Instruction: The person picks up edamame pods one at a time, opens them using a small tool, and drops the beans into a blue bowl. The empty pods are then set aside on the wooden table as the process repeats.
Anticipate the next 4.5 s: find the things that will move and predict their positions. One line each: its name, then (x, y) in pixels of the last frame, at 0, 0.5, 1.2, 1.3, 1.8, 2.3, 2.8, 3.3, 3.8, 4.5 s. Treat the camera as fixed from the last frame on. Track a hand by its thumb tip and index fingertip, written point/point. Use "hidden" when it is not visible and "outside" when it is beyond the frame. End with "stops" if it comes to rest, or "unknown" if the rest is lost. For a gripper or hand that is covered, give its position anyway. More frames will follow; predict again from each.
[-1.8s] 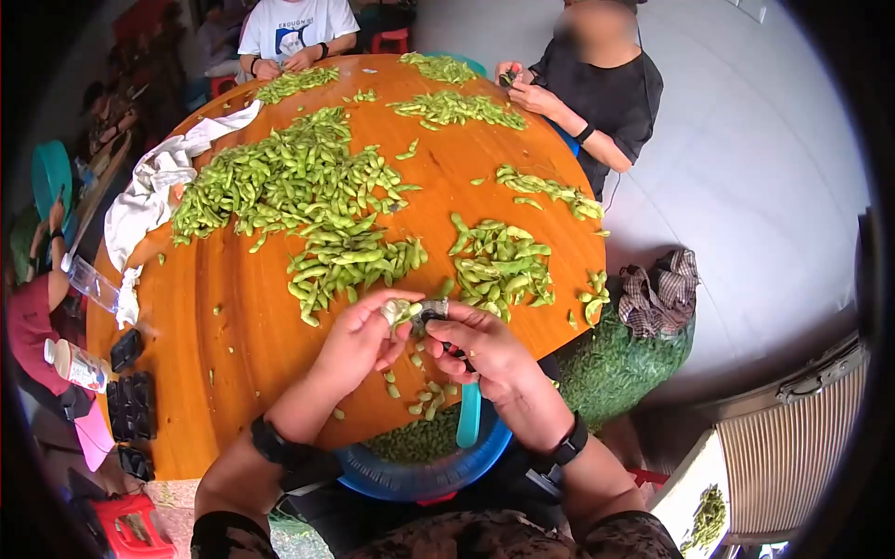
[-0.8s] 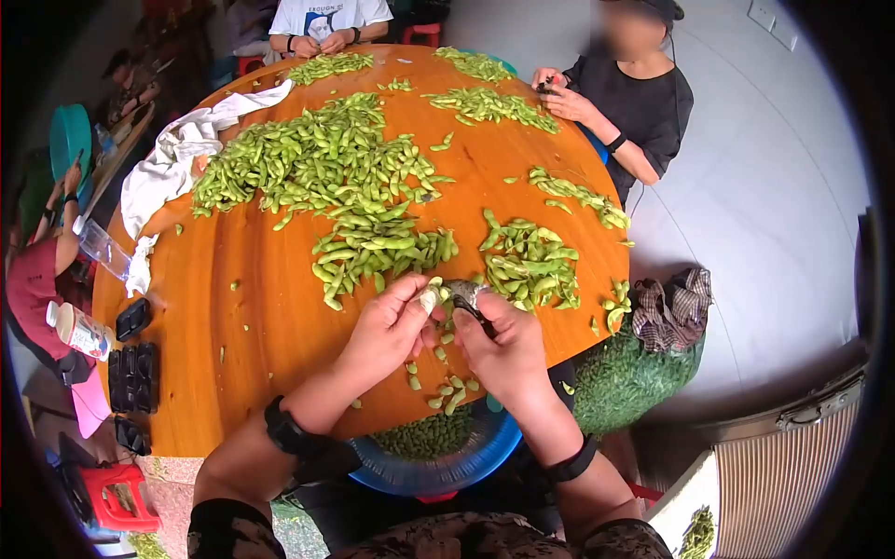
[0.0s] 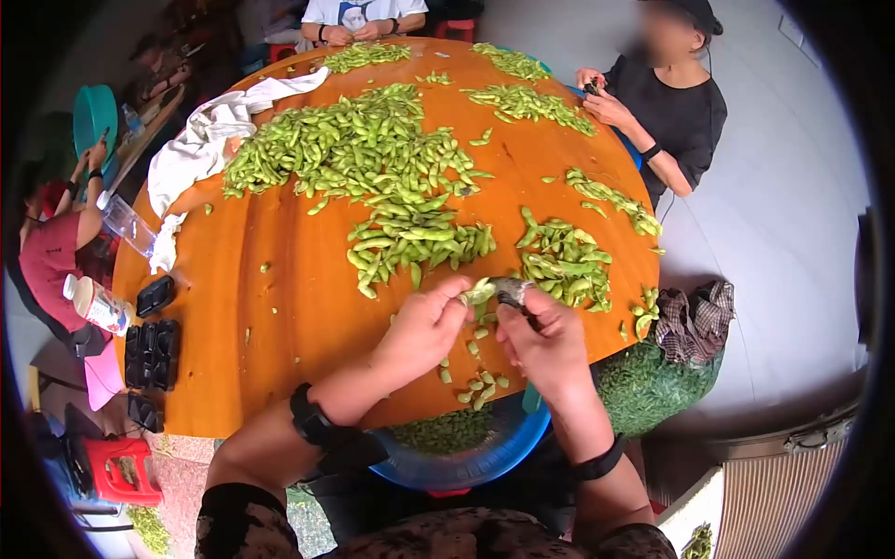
small shelling tool with teal handle: (530, 321) (516, 324) (533, 292) (550, 283) (494, 347) (508, 429) (521, 361) (510, 350) (502, 345) (544, 315)
green edamame pod: (480, 292) (494, 318) hidden hidden hidden hidden hidden hidden hidden hidden
green edamame pod: (415, 275) (415, 275) (415, 275) (415, 275) (415, 275) (415, 275) (431, 274) (469, 318) (463, 325) hidden
left hand: (456, 303)/(473, 297) (354, 308)/(362, 289) (429, 387)/(442, 367) (432, 386)/(447, 369) (412, 362)/(412, 324) (469, 435)/(482, 408) (419, 286)/(412, 279) (452, 338)/(478, 305) (453, 334)/(462, 307) (434, 261)/(448, 243)
right hand: (502, 314)/(492, 296) (512, 325)/(517, 310) (534, 296)/(530, 278) (549, 293)/(546, 277) (488, 355)/(485, 342) (500, 437)/(504, 426) (508, 366)/(506, 369) (492, 345)/(483, 348) (481, 338)/(473, 341) (527, 302)/(518, 298)

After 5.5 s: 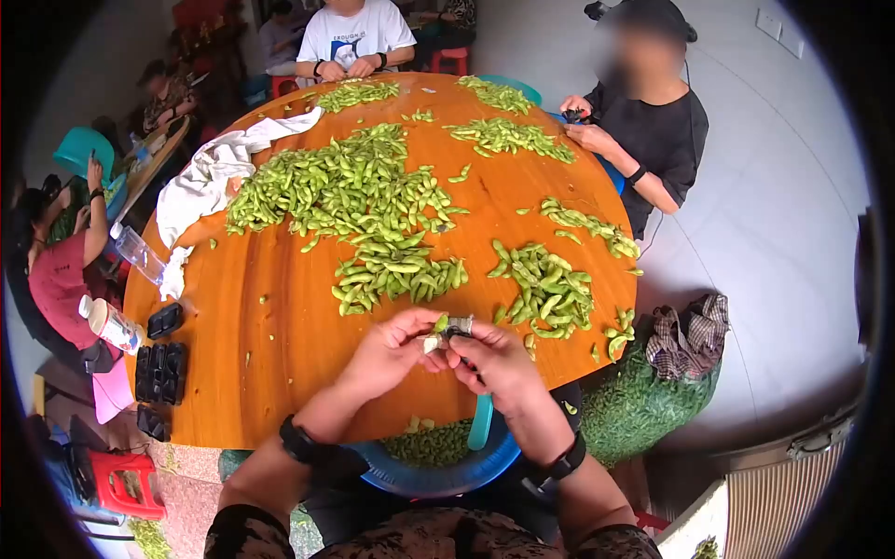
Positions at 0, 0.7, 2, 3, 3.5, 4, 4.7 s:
small shelling tool with teal handle: (474, 372) (454, 364) (464, 375) (464, 370) (449, 376) (461, 378) (462, 388)
green edamame pod: (441, 327) (407, 318) (437, 326) (423, 317) (412, 323) (424, 332) (420, 349)
left hand: (430, 345)/(447, 319) (395, 306)/(410, 305) (424, 343)/(441, 318) (414, 320)/(428, 310) (412, 334)/(425, 326) (422, 335)/(425, 336) (416, 354)/(419, 349)
right hand: (454, 341)/(445, 341) (438, 331)/(427, 331) (446, 342)/(436, 340) (443, 339)/(432, 335) (429, 344)/(422, 340) (440, 353)/(434, 348) (436, 368)/(429, 361)

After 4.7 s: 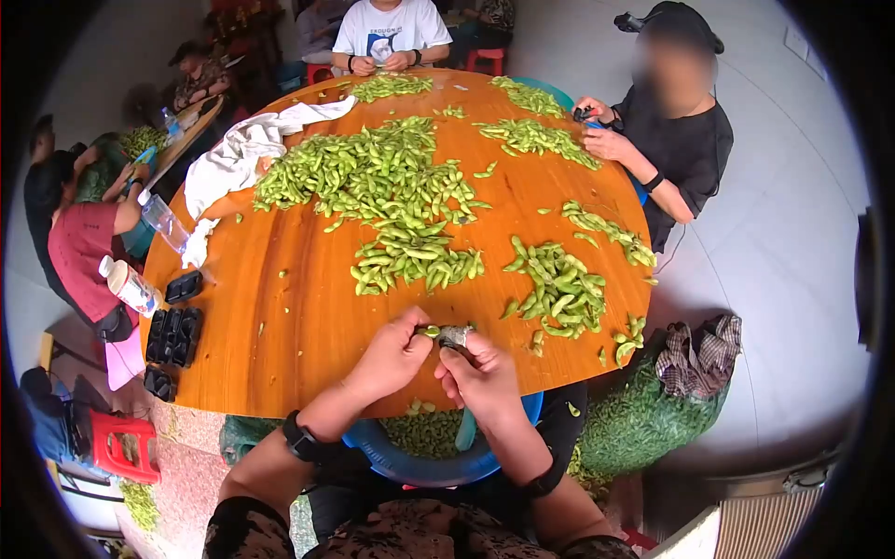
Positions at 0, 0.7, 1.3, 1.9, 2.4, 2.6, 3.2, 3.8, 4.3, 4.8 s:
small shelling tool with teal handle: (466, 375) (485, 376) (465, 364) (479, 372) (539, 331) (514, 349) (477, 340) (476, 365) (475, 365) (482, 363)
green edamame pod: (429, 333) (456, 332) (436, 347) (442, 347) hidden hidden hidden hidden hidden hidden
green edamame pod: hidden hidden hidden hidden hidden hidden (432, 283) (447, 316) stops
left hand: (425, 337)/(428, 333) (438, 344)/(443, 321) (440, 348)/(435, 339) (432, 350)/(450, 336) (414, 284)/(427, 272) (409, 262)/(419, 252) (422, 289)/(435, 275) (432, 329)/(452, 304) (437, 330)/(448, 311) (443, 321)/(454, 304)
right hand: (443, 352)/(437, 344) (471, 341)/(463, 329) (453, 359)/(450, 344) (447, 352)/(449, 354) (523, 326)/(520, 315) (499, 331)/(492, 328) (460, 314)/(451, 311) (458, 338)/(451, 344) (459, 332)/(453, 329) (463, 328)/(453, 328)

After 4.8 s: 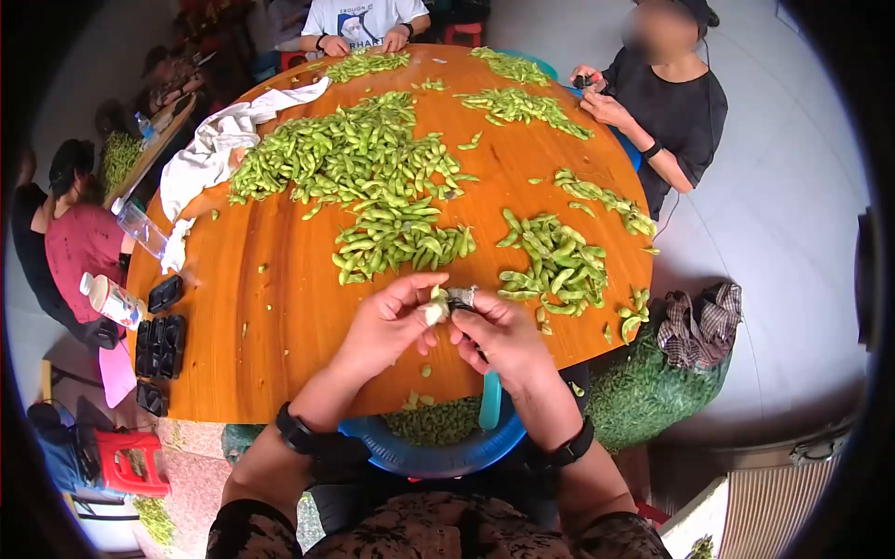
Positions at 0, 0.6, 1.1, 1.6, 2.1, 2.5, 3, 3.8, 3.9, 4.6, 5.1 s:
small shelling tool with teal handle: (481, 351) (479, 326) (478, 342) (473, 327) (522, 317) (521, 319) (450, 339) (455, 346) (457, 345) (471, 335) (466, 346)
green edamame pod: (436, 298) (442, 301) (442, 312) (434, 301) (475, 289) hidden hidden hidden hidden hidden hidden
green edamame pod: hidden hidden hidden hidden hidden hidden (399, 287) (418, 301) (419, 303) (426, 298) (422, 312)
left hand: (435, 307)/(446, 287) (417, 309)/(426, 296) (444, 333)/(442, 279) (415, 307)/(431, 305) (409, 362)/(423, 348) (349, 282)/(347, 262) (395, 302)/(402, 276) (409, 317)/(422, 283) (412, 318)/(425, 286) (423, 306)/(434, 298) (419, 320)/(438, 313)
right hand: (457, 314)/(447, 315) (455, 297)/(456, 304) (446, 307)/(447, 311) (442, 301)/(444, 307) (496, 287)/(498, 293) (509, 296)/(502, 300) (425, 309)/(422, 318) (434, 314)/(429, 317) (438, 314)/(431, 313) (442, 315)/(433, 308) (439, 329)/(431, 324)

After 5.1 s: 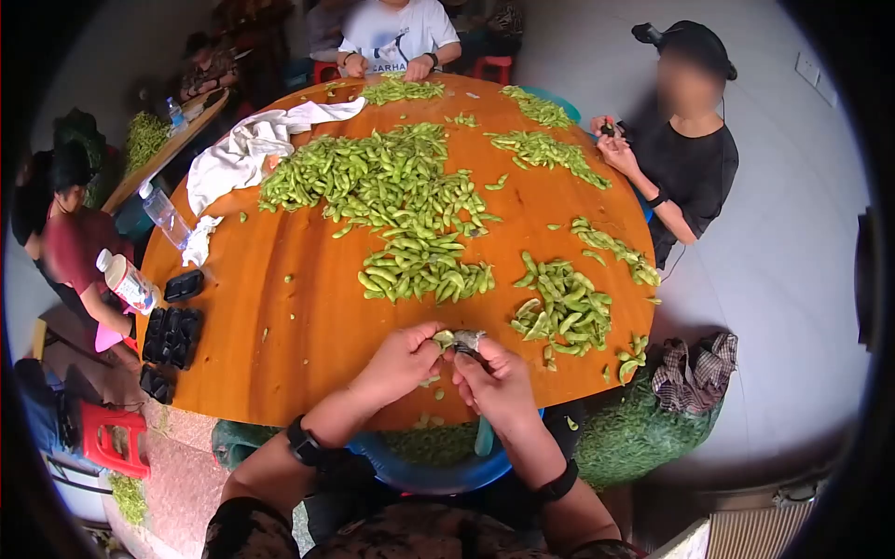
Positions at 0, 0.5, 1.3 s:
small shelling tool with teal handle: (481, 375) (542, 363) (466, 369)
green edamame pod: (443, 340) (516, 325) hidden
left hand: (439, 347)/(457, 342) (363, 305)/(380, 289) (425, 351)/(435, 331)
right hand: (458, 357)/(451, 352) (536, 333)/(528, 337) (445, 357)/(439, 362)

